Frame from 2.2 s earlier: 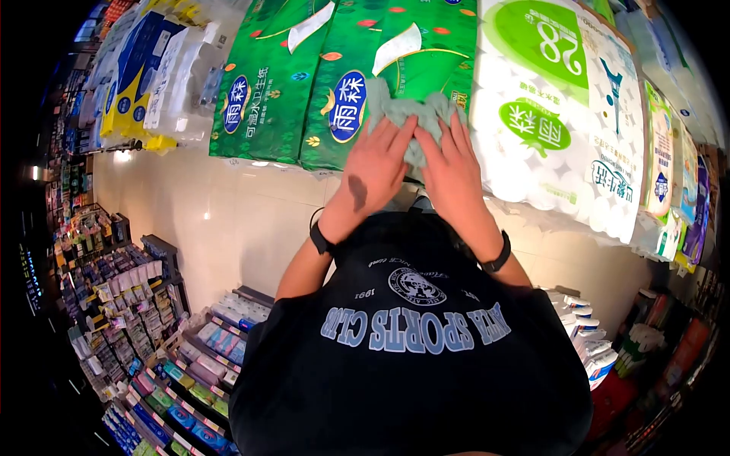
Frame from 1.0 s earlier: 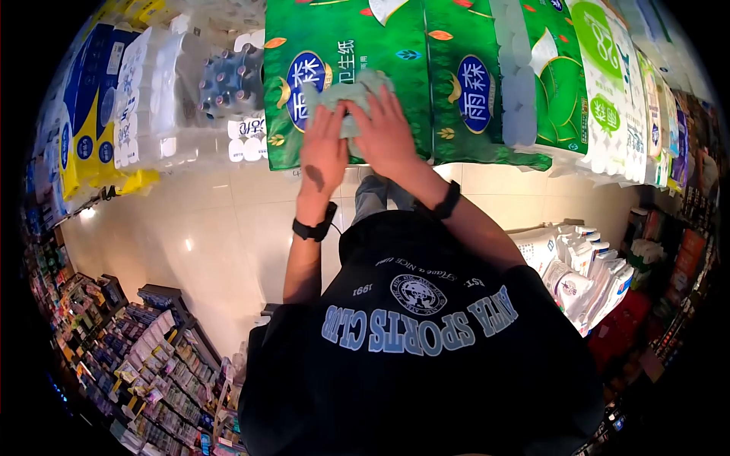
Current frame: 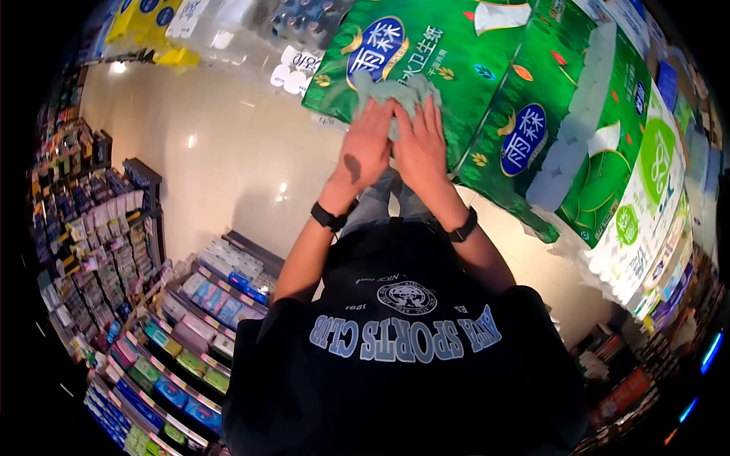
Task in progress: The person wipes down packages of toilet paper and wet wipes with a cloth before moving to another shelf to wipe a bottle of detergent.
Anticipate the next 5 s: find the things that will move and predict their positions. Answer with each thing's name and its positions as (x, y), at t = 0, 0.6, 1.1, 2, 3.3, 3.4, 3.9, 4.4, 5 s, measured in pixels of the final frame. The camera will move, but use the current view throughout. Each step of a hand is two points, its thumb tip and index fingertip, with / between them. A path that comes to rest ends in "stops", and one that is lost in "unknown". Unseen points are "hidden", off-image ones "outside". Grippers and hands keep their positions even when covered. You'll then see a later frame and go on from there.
light green cleaning cloth: (397, 96) (296, 93) (174, 211) (143, 308) (154, 368) (151, 367) (136, 370) stops
left hand: (387, 141)/(392, 103) (294, 125)/(288, 92) (174, 221)/(162, 212) (147, 310)/(142, 315) (158, 379)/(155, 387) (154, 385)/(156, 395) (148, 383)/(159, 384) stops
right hand: (396, 136)/(396, 102) (314, 114)/(294, 93) (193, 215)/(175, 210) (147, 298)/(144, 308) (155, 367)/(151, 370) (152, 366)/(148, 368) (132, 366)/(130, 369) stops

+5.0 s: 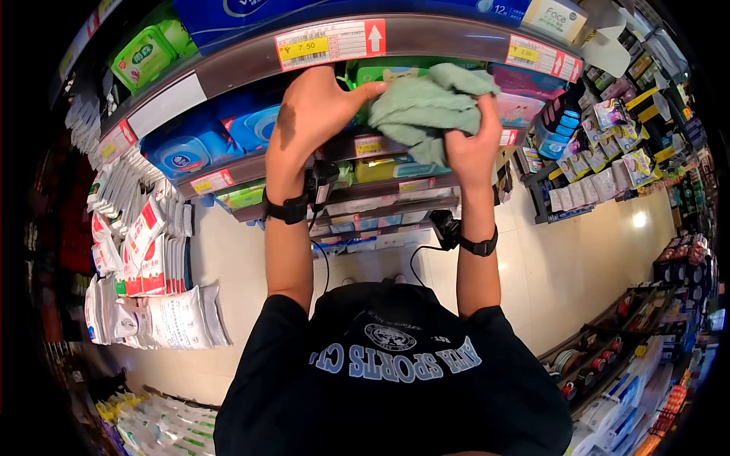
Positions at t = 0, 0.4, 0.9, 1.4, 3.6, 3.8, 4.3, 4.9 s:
light green cleaning cloth: (431, 108) (449, 137) (436, 143) (432, 145) (413, 156) (425, 162) (440, 145) (451, 202)
green wet wipes pack with bear: (405, 74) (410, 76) (410, 76) (410, 76) (410, 76) (410, 76) (414, 78) (407, 100)
left hand: (381, 81)/(340, 81) (192, 178)/(177, 166) outside (120, 441)/(107, 438) unknown
right hand: (447, 116)/(460, 78) (465, 147)/(484, 108) (456, 150)/(468, 116) (451, 148)/(460, 114) (423, 151)/(437, 121) (444, 139)/(467, 105) (456, 127)/(479, 92) (462, 142)/(489, 105)

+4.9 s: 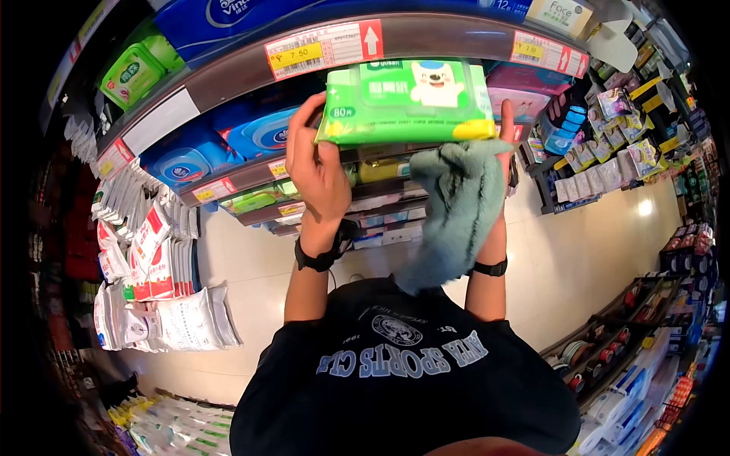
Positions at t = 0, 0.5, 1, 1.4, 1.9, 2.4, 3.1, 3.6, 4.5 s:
light green cleaning cloth: (456, 205) (459, 247) (471, 251) (432, 184) (446, 204) (454, 211) (501, 230) (457, 209) (444, 253)
green wet wipes pack with bear: (408, 103) (407, 147) (413, 183) (405, 184) (402, 189) (390, 185) (446, 176) (408, 198) (401, 189)
left hand: (329, 130)/(333, 132) (316, 198)/(321, 130) (385, 194)/(361, 141) (403, 196)/(368, 143) (395, 210)/(363, 147) (359, 190)/(321, 140) (362, 203)/(353, 135) (391, 194)/(385, 148) (370, 198)/(359, 145)
right hand: (466, 144)/(493, 103) (474, 173)/(476, 146) (497, 200)/(497, 170) (436, 191)/(445, 148) (452, 188)/(448, 156) (452, 193)/(468, 166) (496, 181)/(509, 164) (444, 192)/(464, 149) (441, 207)/(444, 181)

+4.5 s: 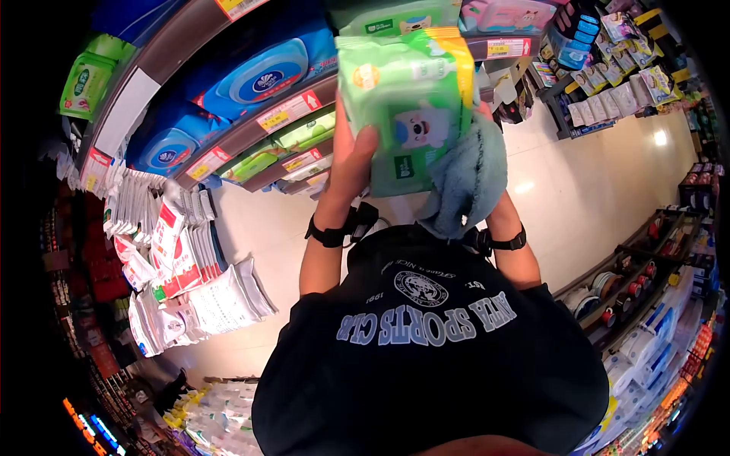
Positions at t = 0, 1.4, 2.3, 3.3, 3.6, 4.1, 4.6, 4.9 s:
light green cleaning cloth: (468, 180) (425, 168) (469, 200) (443, 105) (412, 74) (482, 104) (432, 64) (430, 56)
green wet wipes pack with bear: (407, 112) (369, 105) (456, 98) (418, 6) outside outside outside outside
left hand: (372, 126)/(350, 75) (351, 150)/(350, 94) (415, 185)/(372, 82) (342, 36)/outside (358, 19)/outside (365, 8)/outside (359, 0)/(326, 12) (354, 9)/(328, 19)
right hand: (456, 129)/(455, 99) (404, 183)/(408, 130) (437, 152)/(439, 125) (430, 62)/(403, 46) (434, 33)/(420, 15) (488, 89)/(503, 54) (439, 57)/(444, 11) (437, 56)/(441, 7)

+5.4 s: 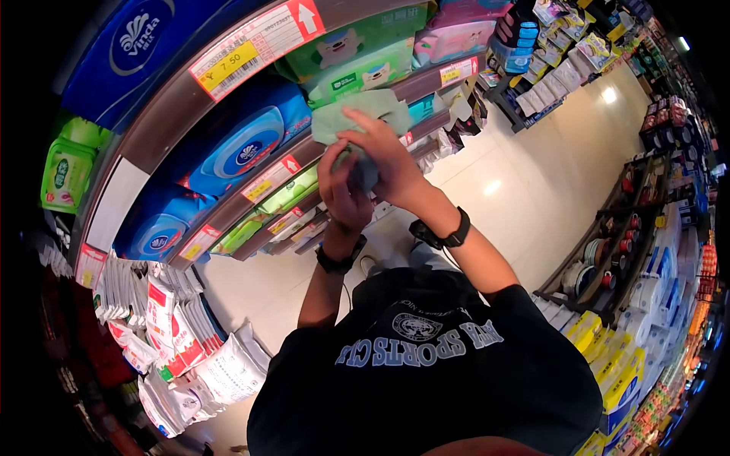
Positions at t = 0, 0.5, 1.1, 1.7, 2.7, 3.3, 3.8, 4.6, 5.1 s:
light green cleaning cloth: (358, 128) (419, 98) (470, 77) (515, 96) (510, 20) (494, 19) outside outside outside
blue pouch with cartoon cat: hidden hidden (513, 14) (513, 14) (486, 3) (495, 9) (499, 18) stops
left hand: (358, 170)/(354, 150) (410, 142)/(407, 105) (463, 109)/(470, 80) (487, 96)/(488, 81) (508, 55)/(476, 56) (509, 55)/(503, 69) outside outside outside
right hand: (364, 167)/(343, 134) (425, 127)/(410, 106) (481, 100)/(473, 84) (524, 108)/(524, 99) (523, 50)/(524, 32) (500, 28)/(503, 19) outside outside outside

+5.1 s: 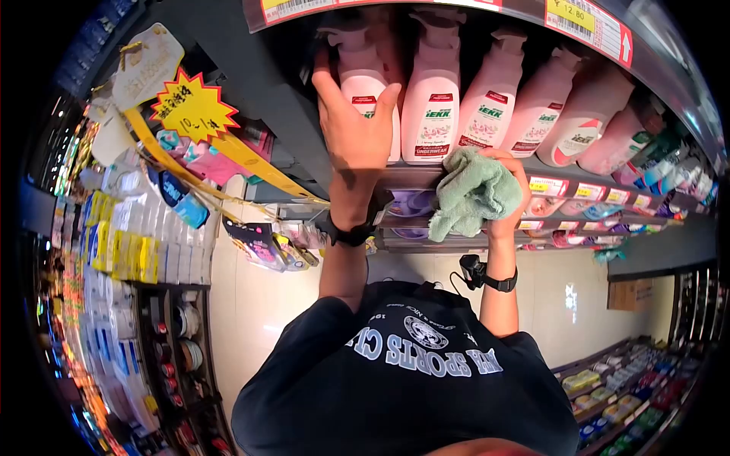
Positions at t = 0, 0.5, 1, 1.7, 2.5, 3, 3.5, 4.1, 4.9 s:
light green cleaning cloth: (473, 192) (476, 190) (415, 271) (423, 271) (368, 234) (367, 217) (368, 198) (358, 206) (422, 234)
pink pump bottle of detergent: (365, 100) (338, 127) (350, 203) (357, 184) (355, 175) (359, 140) (398, 264) (397, 281) (351, 175)
left hand: (390, 85)/(325, 52) (368, 118)/(298, 105) (340, 223)/(264, 162) (308, 199)/(350, 135) (318, 186)/(365, 162) (334, 193)/(377, 176) (338, 198)/(383, 184) (325, 201)/(369, 183) (330, 195)/(350, 149)
right hand: (487, 172)/(488, 163) (488, 170)/(486, 162) (402, 236)/(422, 163) (424, 252)/(397, 227) (397, 276)/(356, 248) (390, 255)/(355, 216) (400, 199)/(361, 168) (375, 249)/(343, 212) (410, 251)/(401, 220)

